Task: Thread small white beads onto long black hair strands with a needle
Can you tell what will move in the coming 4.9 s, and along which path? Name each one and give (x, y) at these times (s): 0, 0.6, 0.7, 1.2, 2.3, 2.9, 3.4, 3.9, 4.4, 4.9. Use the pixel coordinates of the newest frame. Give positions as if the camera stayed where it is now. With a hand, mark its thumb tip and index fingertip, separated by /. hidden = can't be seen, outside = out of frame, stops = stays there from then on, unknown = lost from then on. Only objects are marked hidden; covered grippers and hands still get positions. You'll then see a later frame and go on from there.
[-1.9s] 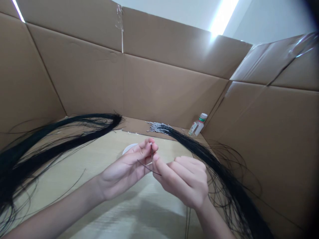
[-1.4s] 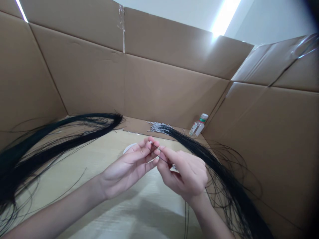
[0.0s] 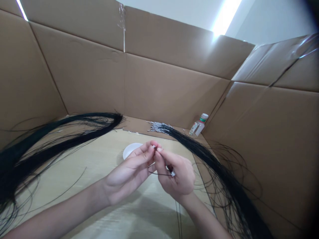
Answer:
black strand with white beads: (171, 174) (175, 174) (175, 174) (172, 161) (160, 145) (169, 147) (169, 154) stops
small white bead: (154, 147) (156, 153) (156, 153) (154, 146) (148, 139) (150, 140) stops
left hand: (157, 147)/(157, 146) (161, 153)/(160, 150) (161, 153)/(160, 150) (156, 145)/(155, 147) (147, 135)/(147, 141) (149, 136)/(150, 141) stops
right hand: (157, 153)/(154, 154) (161, 159)/(159, 157) (161, 159)/(159, 156) (158, 151)/(156, 151) (161, 145)/(157, 150) (160, 141)/(159, 142) (158, 146)/(158, 150) (159, 146)/(158, 150) (159, 145)/(159, 150) (157, 147)/(157, 150)

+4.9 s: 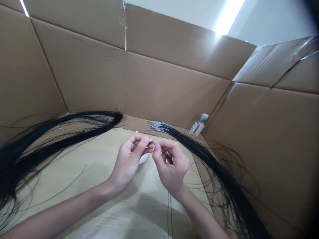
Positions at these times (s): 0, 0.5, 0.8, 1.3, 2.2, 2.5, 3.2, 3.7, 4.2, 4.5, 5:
black strand with white beads: (167, 153) (167, 155) (167, 155) (168, 156) (169, 156) (168, 158) (172, 155) (172, 159) (172, 160) (171, 158) (168, 154)
small white bead: (151, 141) (151, 141) (151, 141) (151, 141) (152, 141) (151, 141) (155, 143) (154, 145) (154, 147) (154, 145) (153, 142)
left hand: (149, 137)/(150, 142) (151, 137)/(151, 143) (151, 137)/(151, 144) (151, 138)/(151, 144) (151, 138)/(152, 144) (149, 139)/(149, 144) (152, 146)/(153, 141) (155, 147)/(152, 147) (155, 147)/(152, 149) (155, 146)/(151, 146) (152, 144)/(144, 132)
right hand: (157, 146)/(157, 148) (155, 146)/(153, 146) (156, 147)/(154, 147) (155, 148)/(154, 146) (158, 147)/(156, 147) (155, 148)/(154, 148) (161, 146)/(160, 147) (159, 150)/(158, 152) (160, 150)/(160, 154) (158, 150)/(157, 153) (155, 145)/(154, 157)

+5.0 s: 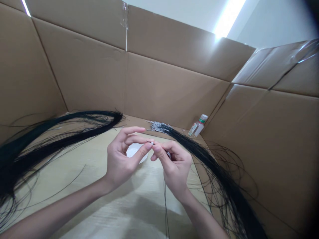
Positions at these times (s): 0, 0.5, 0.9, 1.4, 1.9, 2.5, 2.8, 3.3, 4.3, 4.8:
black strand with white beads: (167, 153) (167, 152) (159, 143) (157, 149) (150, 139) (150, 145) (153, 143) (156, 144) (163, 149) (161, 109)
left hand: (152, 144)/(144, 132) (153, 144)/(147, 132) (147, 139)/(134, 125) (139, 124)/(127, 115) (131, 118)/(117, 108) (138, 144)/(146, 141) (136, 142)/(145, 140) (141, 145)/(149, 145) (149, 141)/(157, 144) unknown
right hand: (155, 145)/(154, 157) (151, 146)/(149, 142) (156, 142)/(157, 146) (160, 134)/(154, 140) (154, 142)/(156, 147) (155, 146)/(155, 151) (157, 148)/(159, 151) (157, 150)/(158, 150) (157, 148)/(151, 153) (166, 124)/(164, 125)

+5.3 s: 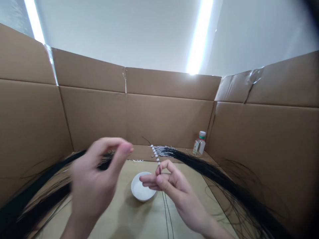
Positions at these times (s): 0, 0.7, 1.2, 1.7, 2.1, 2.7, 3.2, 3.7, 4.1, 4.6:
black strand with white beads: (156, 154) (155, 170) (158, 167) (161, 178) (192, 170) (193, 168) (188, 182) (187, 182) stops
small white bead: hidden hidden hidden hidden hidden (162, 168) (168, 174) stops
left hand: (128, 153)/(129, 150) (148, 148)/(147, 153) (148, 154)/(146, 159) (145, 152)/(144, 158) (150, 186)/(148, 183) (162, 165)/(160, 168) (168, 170)/(168, 174) (167, 171)/(166, 176) (166, 171)/(167, 175) (168, 170)/(167, 173)
right hand: (157, 172)/(159, 175) (151, 154)/(149, 159) (148, 161)/(147, 166) (151, 166)/(151, 174) (182, 149)/(180, 154) (178, 165)/(177, 168) (177, 179)/(174, 184) stops

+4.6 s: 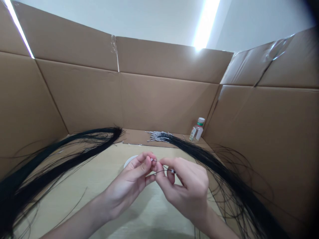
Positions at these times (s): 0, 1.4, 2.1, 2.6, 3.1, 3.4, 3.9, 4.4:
black strand with white beads: (172, 171) (165, 176) (165, 179) (166, 181) (171, 169) (166, 165) (168, 165) (170, 168)
small white bead: (152, 160) (146, 158) (148, 160) (149, 162) (153, 157) (150, 155) (147, 155) (150, 156)
left hand: (154, 157)/(154, 159) (147, 157)/(150, 156) (148, 160)/(150, 157) (150, 160)/(152, 159) (150, 159)/(156, 155) (148, 154)/(151, 153) (146, 152)/(150, 153) (150, 154)/(153, 155)
right hand: (161, 165)/(158, 169) (153, 166)/(149, 164) (151, 166)/(150, 167) (152, 168)/(150, 169) (156, 161)/(155, 165) (151, 160)/(154, 157) (158, 157)/(157, 162) (158, 160)/(160, 167)

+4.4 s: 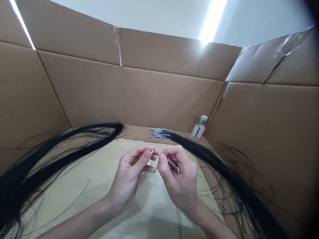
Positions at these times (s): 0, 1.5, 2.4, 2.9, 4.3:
black strand with white beads: (172, 164) (173, 166) (172, 165) (172, 167) (167, 159)
right hand: (160, 156)/(162, 163) (162, 159)/(163, 169) (157, 159)/(156, 162) (155, 159)/(154, 161) (158, 146)/(157, 150)

